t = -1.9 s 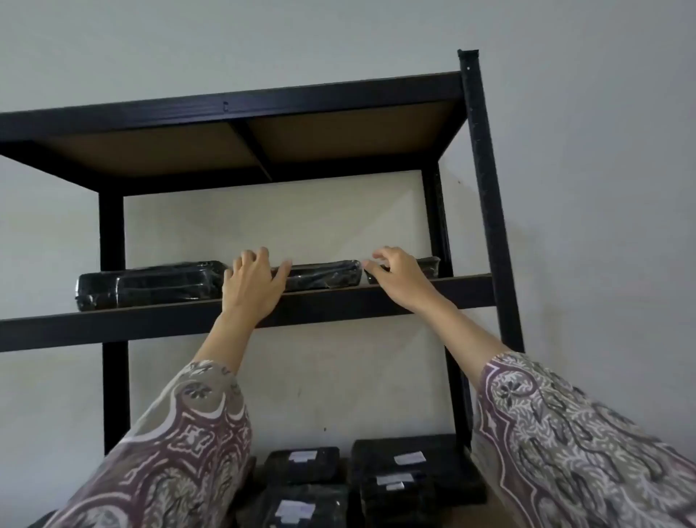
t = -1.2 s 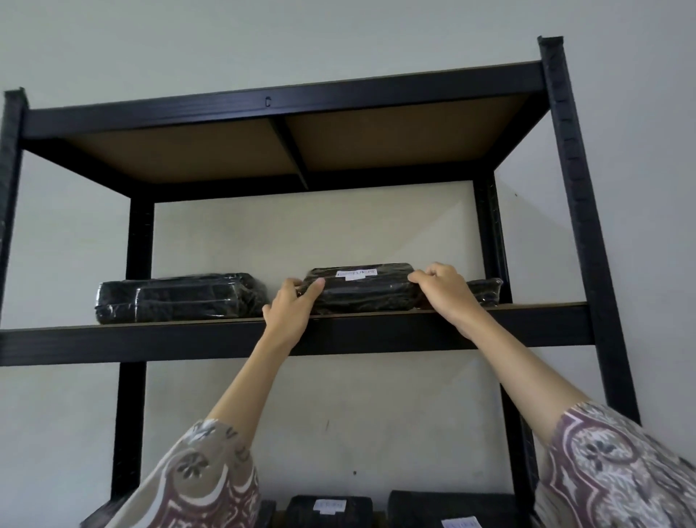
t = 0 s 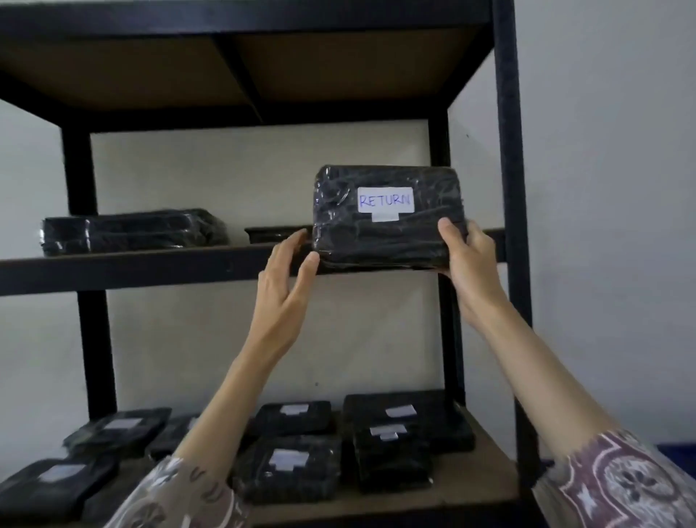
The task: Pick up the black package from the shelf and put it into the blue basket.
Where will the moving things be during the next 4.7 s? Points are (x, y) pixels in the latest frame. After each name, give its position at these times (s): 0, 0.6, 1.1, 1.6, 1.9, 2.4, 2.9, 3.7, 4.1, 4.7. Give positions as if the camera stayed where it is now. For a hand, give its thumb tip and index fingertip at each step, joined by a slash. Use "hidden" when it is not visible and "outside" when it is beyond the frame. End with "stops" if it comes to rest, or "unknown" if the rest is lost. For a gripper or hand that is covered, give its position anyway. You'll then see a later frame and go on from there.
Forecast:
black wrapped package with blue RETURN label: (388, 216) (674, 519) outside (576, 493) (529, 498) (518, 504) (544, 504) (544, 504) hidden hidden
left hand: (313, 251)/(309, 230) outside/(533, 492) outside/(628, 522) (567, 520)/(537, 505) outside outside outside (477, 342)/(461, 317) (402, 183)/(392, 181) (377, 214)/(364, 213)
right hand: (441, 219)/(430, 219) outside outside (610, 494)/(606, 497) (558, 497)/(559, 505) (540, 505)/(560, 514) (608, 505)/(605, 498) (511, 301)/(502, 283) (410, 178)/(412, 173) (424, 219)/(431, 220)

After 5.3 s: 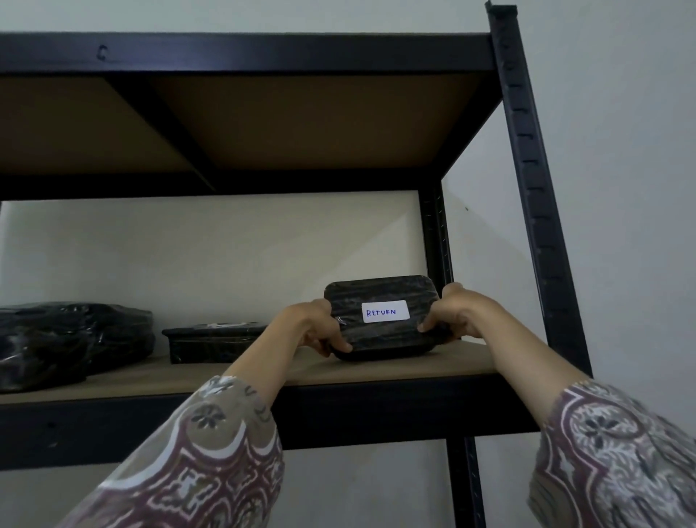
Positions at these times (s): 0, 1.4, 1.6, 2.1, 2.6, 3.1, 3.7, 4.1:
black rounded container package with blue RETURN label: (384, 316) (383, 330) stops
black container package with red RETURN label: (215, 343) (215, 343) (215, 343) (215, 327) (217, 301) (244, 264) outside hidden
left hand: (347, 351)/(345, 328) (204, 311)/(187, 301) (200, 324)/(186, 315) (197, 357)/(186, 337) (206, 308)/(193, 314) (196, 285)/(177, 277) unknown
right hand: (421, 332)/(432, 302) (246, 314)/(270, 314) (260, 326)/(272, 328) (276, 338)/(273, 333) (264, 293)/(260, 297) (315, 255)/(296, 267) outside unknown

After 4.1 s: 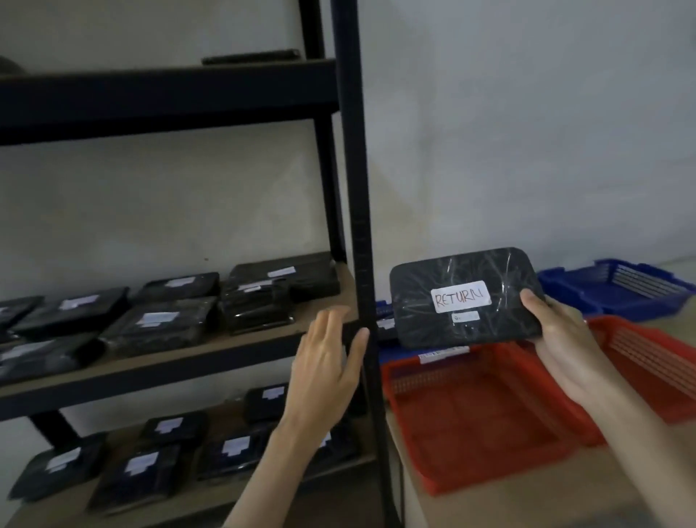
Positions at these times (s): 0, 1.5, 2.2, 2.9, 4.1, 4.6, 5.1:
black container package with red RETURN label: (465, 297) (408, 344) stops
left hand: (370, 330)/(356, 304) (409, 347)/(388, 352) (405, 349)/(391, 346) (425, 348)/(407, 333) outside outside outside
right hand: (516, 287)/(498, 291) (420, 339)/(438, 334) (419, 344)/(428, 345) (439, 327)/(437, 317) outside outside outside

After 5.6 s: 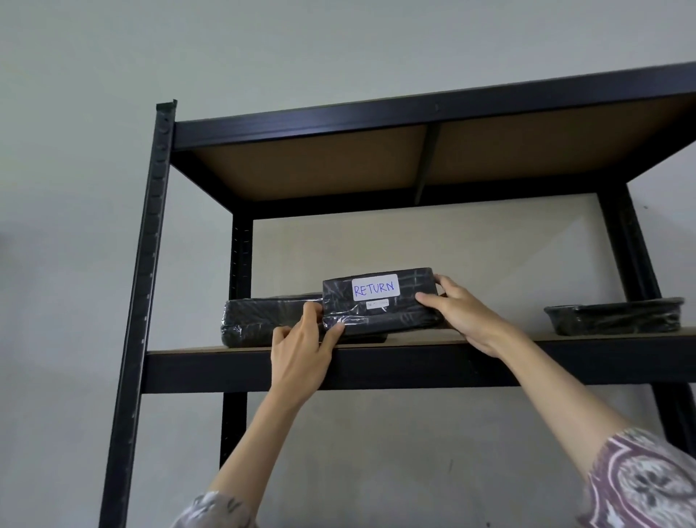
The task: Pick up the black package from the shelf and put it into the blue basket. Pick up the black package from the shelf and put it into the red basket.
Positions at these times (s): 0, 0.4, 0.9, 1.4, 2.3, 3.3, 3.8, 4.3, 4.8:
narrow black wrapped package with RETURN label: (381, 302) (471, 303) outside hidden outside outside outside outside hidden
left hand: (335, 314)/(320, 307) (420, 355)/(385, 303) outside unknown
right hand: (413, 293)/(413, 277) (531, 286)/(538, 266) outside unknown

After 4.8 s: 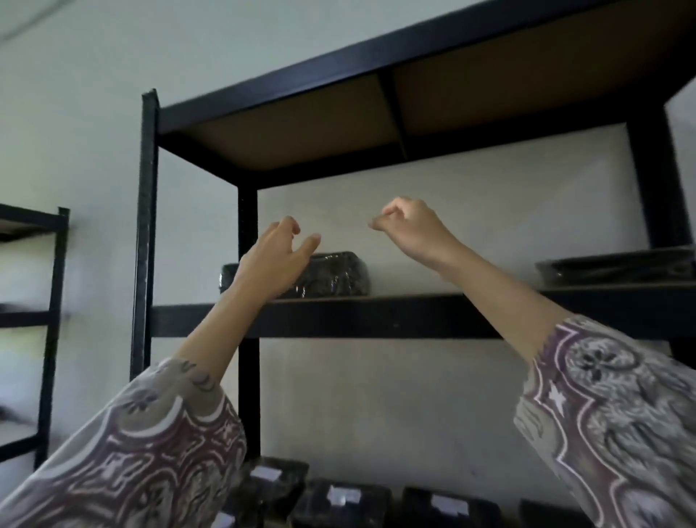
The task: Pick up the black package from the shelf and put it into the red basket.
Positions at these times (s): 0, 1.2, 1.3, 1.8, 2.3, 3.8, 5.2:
large bulky black package with RETURN label: (304, 275) (288, 275) (284, 269) (275, 258) (278, 259) (235, 295) hidden
left hand: (318, 233)/(300, 231) (243, 258)/(241, 271) (238, 258)/(237, 268) (240, 270)/(218, 258) (242, 287)/(219, 248) (347, 474)/(363, 438) outside
right hand: (371, 220)/(382, 221) (320, 256)/(345, 259) (320, 257)/(344, 254) (319, 276)/(349, 246) (324, 270)/(347, 250) (454, 482)/(461, 447) outside

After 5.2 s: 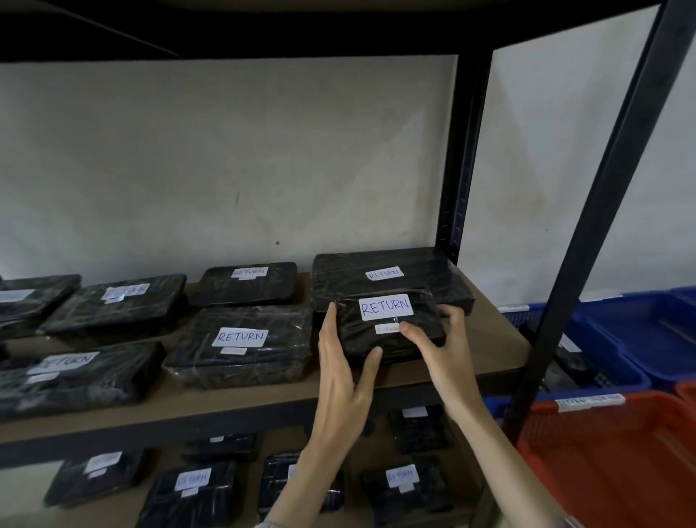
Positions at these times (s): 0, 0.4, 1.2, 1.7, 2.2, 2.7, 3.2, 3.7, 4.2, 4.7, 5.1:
small black wrapped package with RETURN label: (388, 323) (393, 326) outside outside (669, 469) (678, 458) outside (690, 461) (690, 461) hidden hidden
left hand: (380, 346)/(337, 300) (377, 379)/(343, 333) outside (641, 513)/(601, 482) (610, 505)/(574, 496) (601, 513)/(573, 498) (638, 505)/(597, 473) (508, 404)/(502, 378) (362, 283)/(340, 273) (340, 278)/(308, 277) (338, 275)/(308, 275)
right hand: (397, 326)/(424, 307) (406, 329)/(419, 293) outside outside (681, 471)/outside (684, 501)/outside (694, 503)/outside (598, 448)/(587, 396) (439, 277)/(457, 260) (437, 264)/(446, 269) (443, 252)/(452, 267)

